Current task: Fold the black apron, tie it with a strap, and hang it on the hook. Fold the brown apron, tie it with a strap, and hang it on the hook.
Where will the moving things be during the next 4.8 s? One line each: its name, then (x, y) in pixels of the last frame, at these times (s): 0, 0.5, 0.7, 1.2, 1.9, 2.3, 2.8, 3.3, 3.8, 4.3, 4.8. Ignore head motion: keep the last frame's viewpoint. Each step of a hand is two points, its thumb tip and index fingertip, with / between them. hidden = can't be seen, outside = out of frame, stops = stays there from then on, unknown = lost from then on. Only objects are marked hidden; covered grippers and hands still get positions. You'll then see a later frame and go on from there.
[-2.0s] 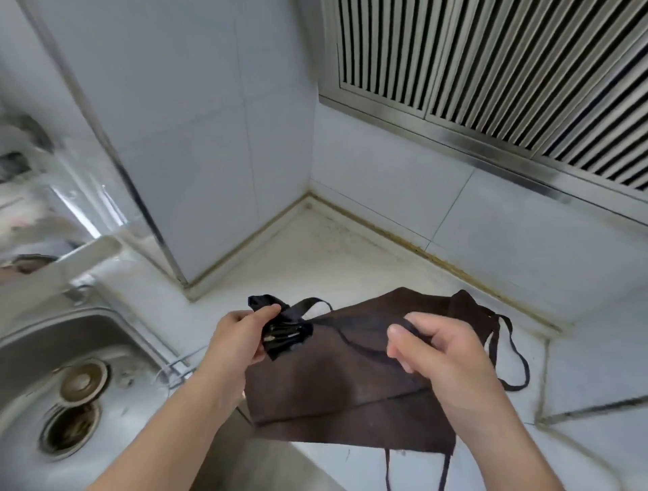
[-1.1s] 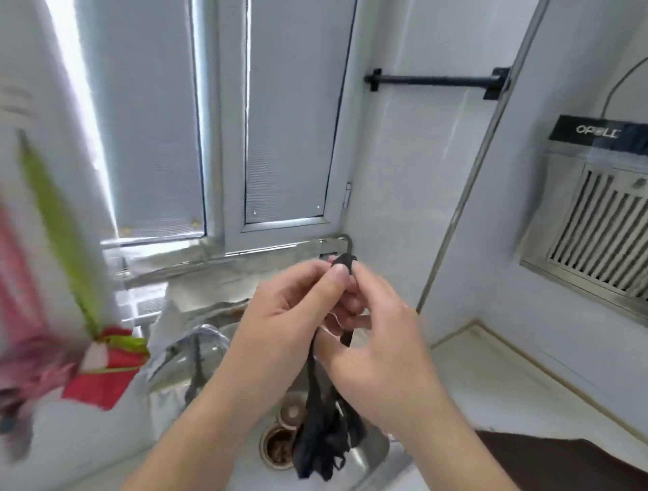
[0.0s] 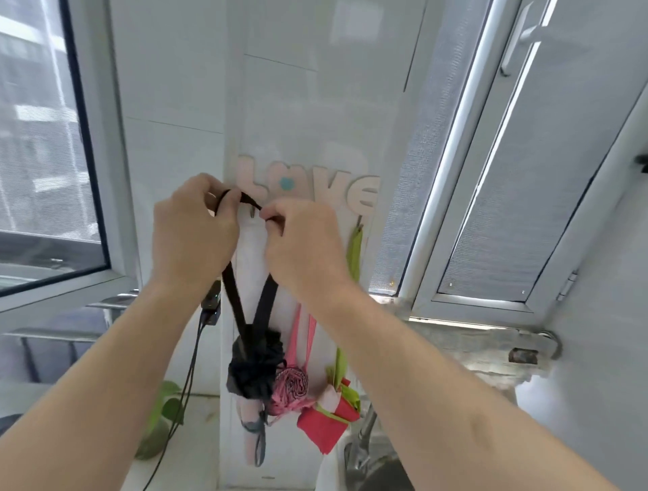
black apron: (255, 364) (246, 395) (262, 395) hidden hidden hidden hidden hidden hidden hidden hidden
left hand: (234, 187)/(233, 199) (283, 250)/(277, 232) (425, 345)/(431, 338) outside outside unknown
right hand: (277, 224)/(261, 211) (300, 313)/(292, 328) (397, 420)/(384, 426) outside unknown

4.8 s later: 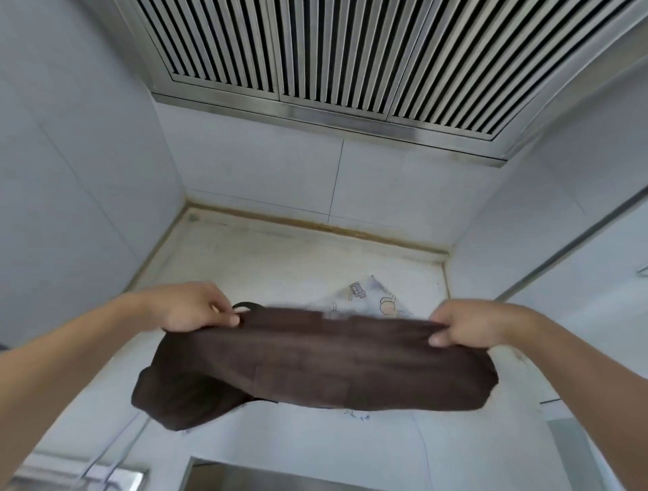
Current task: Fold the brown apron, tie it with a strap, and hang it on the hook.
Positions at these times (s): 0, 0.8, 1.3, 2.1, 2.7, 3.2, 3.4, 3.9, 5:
brown apron: (319, 359) (339, 311) (310, 353) (277, 348) (295, 344) (303, 331) (306, 318) (300, 310) (321, 331)
left hand: (240, 319)/(223, 333) (253, 313)/(235, 326) (236, 413)/(234, 415) (211, 365)/(209, 353) (269, 400)/(271, 395) (241, 354)/(268, 342) (257, 303)/(269, 288) (230, 324)/(220, 319) (284, 335)/(282, 327)
right hand: (432, 344)/(440, 351) (455, 387)/(472, 379) (412, 424)/(427, 435) (408, 408)/(417, 419) (343, 389)/(351, 372) (420, 396)/(421, 391) (418, 318)/(408, 310) (399, 359)/(410, 368) (362, 333)/(362, 318)

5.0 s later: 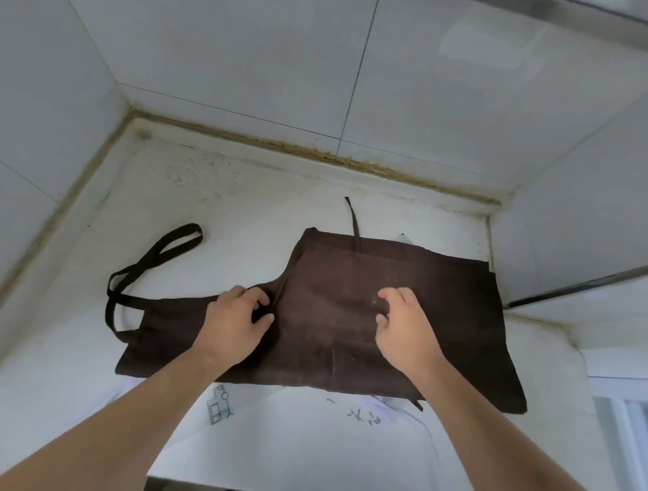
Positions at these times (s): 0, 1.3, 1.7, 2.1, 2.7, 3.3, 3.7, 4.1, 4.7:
brown apron: (324, 319) (310, 315) (325, 318) (334, 313) (346, 315) (326, 335) (333, 328) (335, 326) (329, 329)
left hand: (271, 313)/(269, 300) (246, 324)/(254, 312) (184, 325)/(176, 293) (282, 381)/(289, 342) (147, 353)/(184, 322) (153, 280)/(170, 277) (307, 344)/(317, 308) (314, 346)/(311, 286) (314, 353)/(304, 276)
right hand: (379, 314)/(380, 292) (341, 321)/(343, 289) (381, 354)/(405, 316) (369, 388)/(357, 365) (492, 411)/(474, 391) (507, 334)/(499, 340) (401, 361)/(398, 324) (398, 326)/(404, 295) (324, 293)/(337, 298)

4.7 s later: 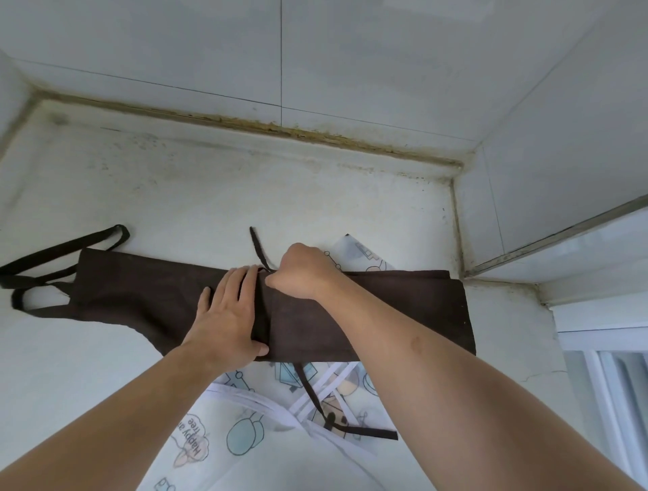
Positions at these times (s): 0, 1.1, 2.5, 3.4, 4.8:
brown apron: (283, 316) (275, 317) (287, 312) (312, 326) (199, 333)
left hand: (270, 343)/(251, 261) (269, 343)/(241, 259) (271, 326)/(275, 293) (320, 312)/(317, 293) (84, 364)/(88, 366)
right hand: (274, 278)/(288, 281) (266, 246)/(251, 213) (448, 343)/(467, 346) (427, 314)/(428, 299) (307, 374)/(306, 345)

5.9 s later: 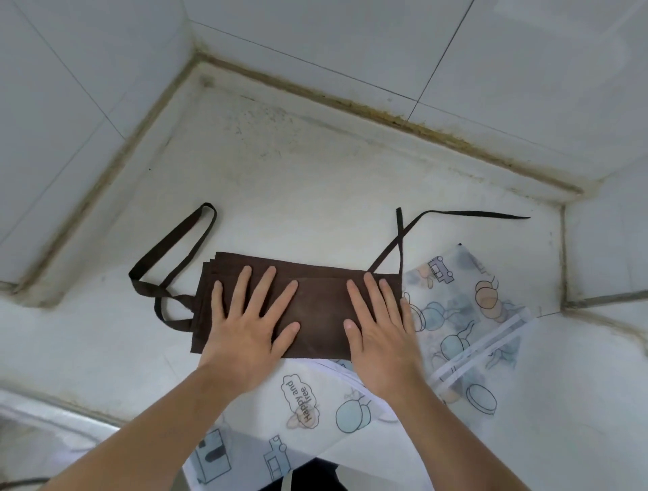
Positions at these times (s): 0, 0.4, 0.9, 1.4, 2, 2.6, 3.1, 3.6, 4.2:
brown apron: (302, 311) (302, 310) (303, 308) (303, 299) (382, 318) (397, 323) (389, 323) (402, 321) (389, 322)
left hand: (294, 322)/(290, 278) (317, 336)/(316, 278) (263, 289)/(252, 260) (414, 333)/(418, 332) (376, 332)/(367, 286) (374, 300)/(392, 279) (376, 342)/(398, 305) (380, 334)/(397, 306) (358, 298)/(364, 289)
right hand: (353, 318)/(357, 279) (402, 303)/(405, 299) (324, 363)/(337, 299) (346, 317)/(335, 298) (546, 375)/(543, 383) (433, 275)/(431, 283) (427, 213)/(430, 219) (504, 92)/(501, 96) (467, 403)/(464, 403)

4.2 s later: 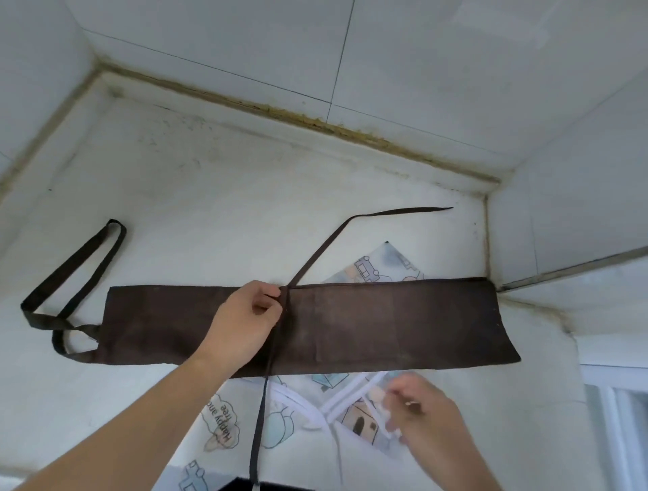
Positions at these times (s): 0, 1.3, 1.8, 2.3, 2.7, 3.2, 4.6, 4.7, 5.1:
brown apron: (309, 328) (256, 326) (217, 337) (197, 340) (204, 340) (209, 336) (198, 329) (200, 329) (204, 329)
left hand: (277, 306)/(282, 297) (218, 291)/(247, 314) (125, 333)/(136, 332) (155, 335)/(157, 296) (174, 339)/(168, 298) (208, 351)/(190, 304) (165, 325)/(153, 297) (184, 328)/(188, 295) (193, 340)/(180, 294)
right hand: (388, 401)/(384, 402) (248, 397)/(241, 381) (318, 379)/(326, 317) (275, 348)/(277, 293) (268, 319)/(268, 281) (298, 327)/(298, 331) (209, 379)/(222, 330) (205, 347)/(215, 313) (223, 333)/(235, 290)

